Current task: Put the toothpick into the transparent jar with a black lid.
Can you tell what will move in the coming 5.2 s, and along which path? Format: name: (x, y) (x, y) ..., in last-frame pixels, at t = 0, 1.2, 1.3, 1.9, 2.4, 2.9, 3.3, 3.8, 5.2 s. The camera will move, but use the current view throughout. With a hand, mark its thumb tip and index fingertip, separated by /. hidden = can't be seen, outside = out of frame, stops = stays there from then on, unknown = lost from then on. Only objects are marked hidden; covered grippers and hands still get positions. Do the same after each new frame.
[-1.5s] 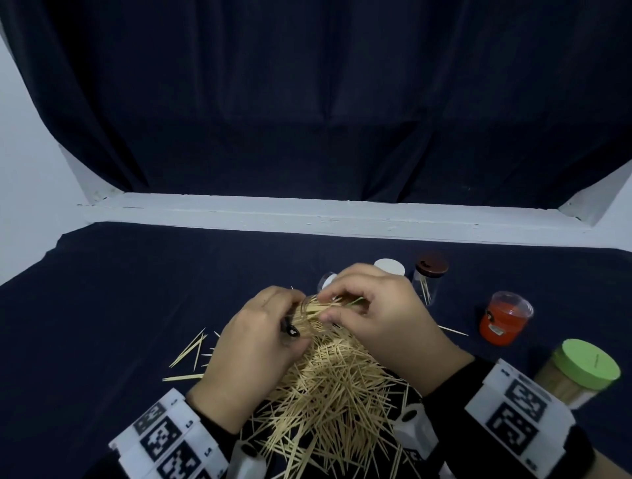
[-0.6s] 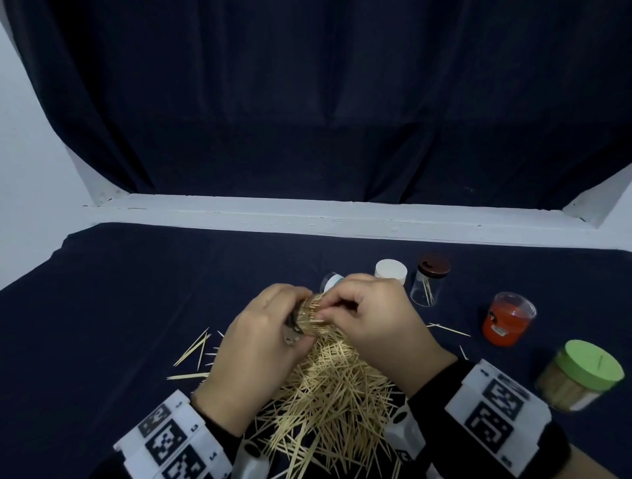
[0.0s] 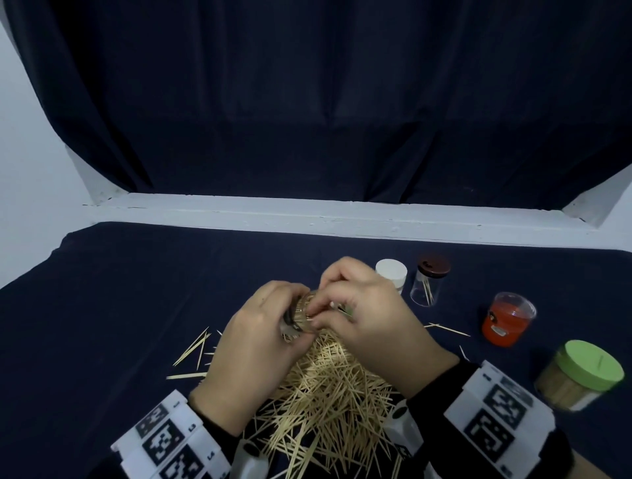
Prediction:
clear jar with black sticker: (298, 317) (299, 317) (295, 315) (289, 303) (289, 303) (295, 305) (306, 313) (308, 315) (310, 316)
bunch of toothpicks: (306, 313) (311, 316) (303, 313) (295, 301) hidden hidden hidden hidden hidden
small bunch of toothpicks: hidden hidden hidden hidden hidden hidden (425, 388) (405, 398) (421, 373)
left hand: (316, 334)/(310, 300) (319, 333)/(313, 295) (313, 333)/(308, 295) (306, 322)/(294, 284) (302, 322)/(293, 285) (302, 326)/(295, 289) (313, 334)/(308, 295) (319, 337)/(313, 299) (319, 337)/(315, 298)
right hand: (310, 315)/(308, 315) (311, 307)/(305, 307) (309, 309)/(305, 309) (326, 309)/(306, 298) (314, 310)/(300, 301) (332, 297)/(318, 291) (425, 389)/(435, 360) (412, 396)/(396, 387) (432, 374)/(427, 377)

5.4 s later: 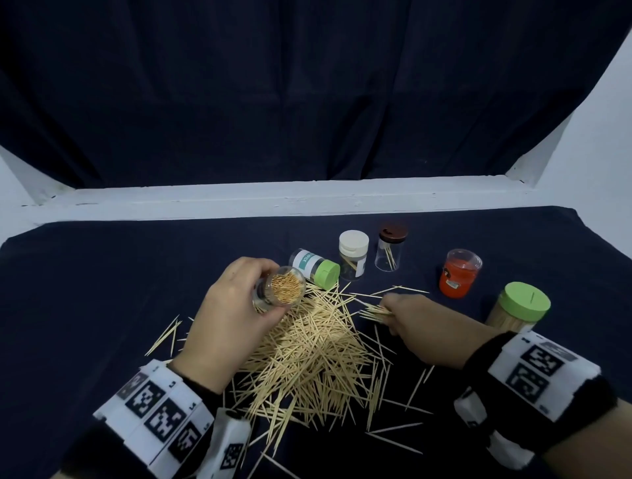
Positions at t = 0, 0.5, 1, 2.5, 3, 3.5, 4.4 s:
small bunch of toothpicks: (376, 312) (307, 269) (304, 282) (292, 292) (291, 287) (294, 279) (293, 290)
left hand: (288, 307)/(282, 271) (287, 310)/(284, 275) (282, 307)/(281, 273) (287, 316)/(293, 278) (290, 312)/(292, 273) (286, 308)/(282, 270) (293, 316)/(293, 273)
right hand: (383, 318)/(382, 321) (320, 274)/(315, 277) (343, 289)/(334, 300) (295, 285)/(294, 281) (297, 288)/(295, 283) (304, 285)/(300, 272) (300, 282)/(293, 281)

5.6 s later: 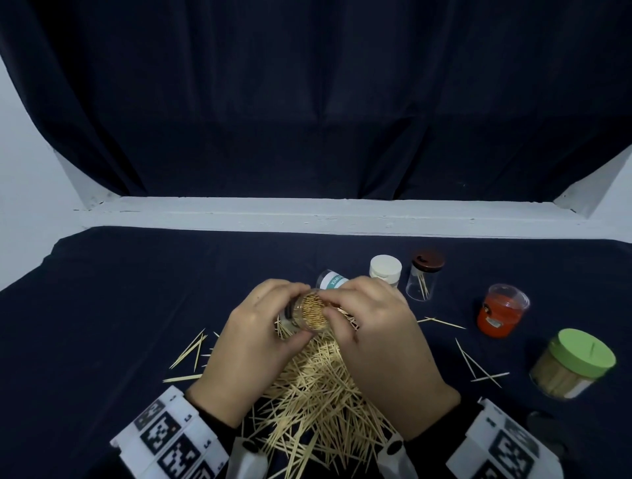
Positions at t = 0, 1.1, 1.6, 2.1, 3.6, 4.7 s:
clear jar with black sticker: (305, 312) (298, 308) (297, 307) (304, 310) (290, 314) (305, 321)
pinch of toothpicks: hidden hidden hidden hidden (374, 325) (317, 320)
left hand: (315, 334)/(312, 290) (306, 330)/(303, 288) (301, 330)/(300, 288) (307, 335)/(308, 291) (299, 335)/(296, 296) (308, 344)/(313, 303)
right hand: (329, 305)/(316, 293) (329, 324)/(308, 299) (324, 335)/(305, 307) (334, 338)/(308, 309) (377, 322)/(373, 322) (331, 322)/(321, 323)

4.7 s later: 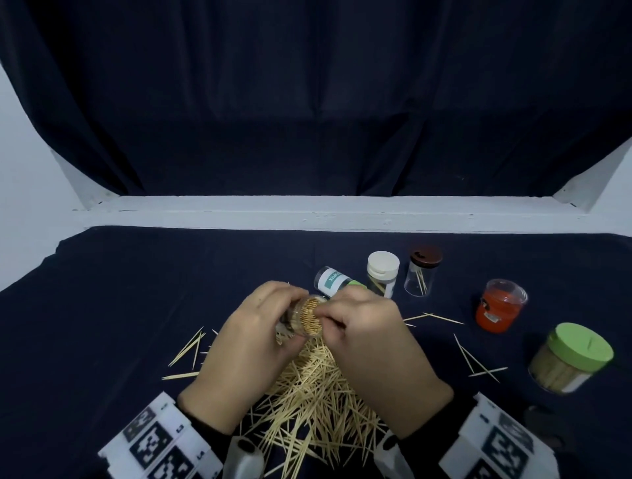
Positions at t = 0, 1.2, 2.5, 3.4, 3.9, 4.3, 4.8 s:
clear jar with black sticker: (301, 318) (299, 324) (298, 322) (360, 308) (442, 329) (444, 338) (427, 320)
black lid: (548, 427) (548, 427) (548, 427) (548, 427) (548, 427) (519, 374) (477, 297)
left hand: (305, 340)/(309, 300) (308, 348)/(314, 303) (315, 343)/(313, 300) (371, 340)/(367, 285) (458, 358)/(455, 305) (461, 369)/(458, 319) (452, 343)/(442, 290)
right hand: (326, 318)/(317, 319) (316, 315)/(317, 322) (318, 322)/(308, 323) (470, 316)/(464, 301) (564, 463)/(550, 378) (538, 437)/(555, 416) (472, 312)/(473, 272)

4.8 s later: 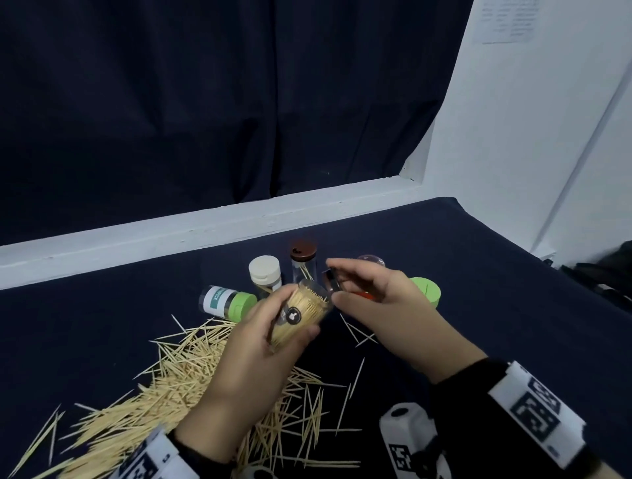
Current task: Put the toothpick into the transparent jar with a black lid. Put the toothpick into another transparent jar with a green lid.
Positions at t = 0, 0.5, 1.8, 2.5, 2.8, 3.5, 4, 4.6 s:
clear jar with black sticker: (297, 315) (289, 319) (435, 358) (432, 346) stops
black lid: (332, 281) (318, 296) (442, 328) stops
clear jar with teal and white label: (217, 301) (217, 301) (217, 301) (217, 301) (215, 300) (211, 300) (148, 326) (177, 362)
small green lid: (243, 308) (243, 308) (243, 308) (243, 308) (241, 309) (228, 294) (180, 310) (209, 336)
left hand: (317, 330)/(306, 283) (304, 335)/(306, 295) (307, 402)/(304, 340) (281, 345)/(272, 312) (215, 318)/(210, 279) (223, 318)/(212, 284) (172, 352)/(155, 305) (207, 383)/(191, 343)
right hand: (329, 296)/(322, 261) (317, 310)/(296, 266) (425, 344)/(429, 315) (322, 363)/(317, 319) (304, 418)/(295, 368) (286, 403)/(290, 366) (177, 315)/(204, 279) (191, 369)/(176, 320)

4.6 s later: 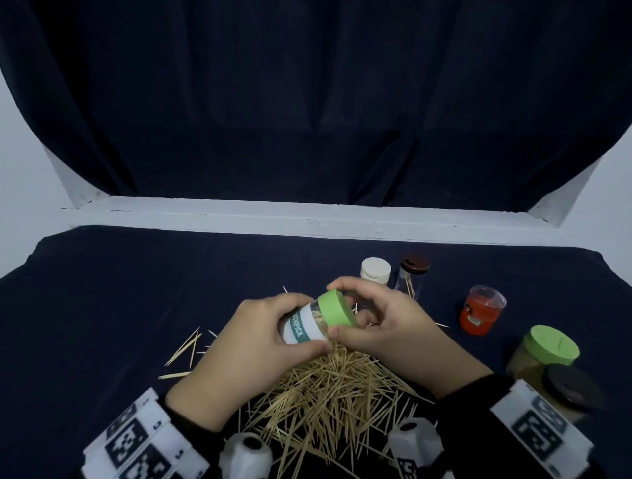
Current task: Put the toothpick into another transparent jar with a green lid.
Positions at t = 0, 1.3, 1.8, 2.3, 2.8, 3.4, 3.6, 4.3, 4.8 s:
clear jar with teal and white label: (304, 324) (173, 339) (157, 352) (182, 350) (184, 353) (198, 347) (207, 337) (249, 330) (247, 322)
large handful of toothpicks: hidden (283, 349) (242, 361) (250, 357) (250, 352) (268, 331) (275, 325) (266, 324) (265, 316)
left hand: (336, 349)/(327, 311) (196, 341)/(170, 323) (182, 355)/(156, 340) (205, 358)/(180, 342) (207, 363)/(181, 347) (220, 357)/(196, 341) (228, 348)/(205, 327) (261, 332)/(250, 304) (266, 339)/(245, 311)
right hand: (326, 333)/(323, 288) (286, 366)/(307, 309) (252, 389)/(257, 347) (252, 391)/(264, 342) (264, 371)/(265, 343) (274, 342)/(278, 325) (280, 337)/(283, 319) (278, 308)/(274, 305) (273, 330)/(243, 290)

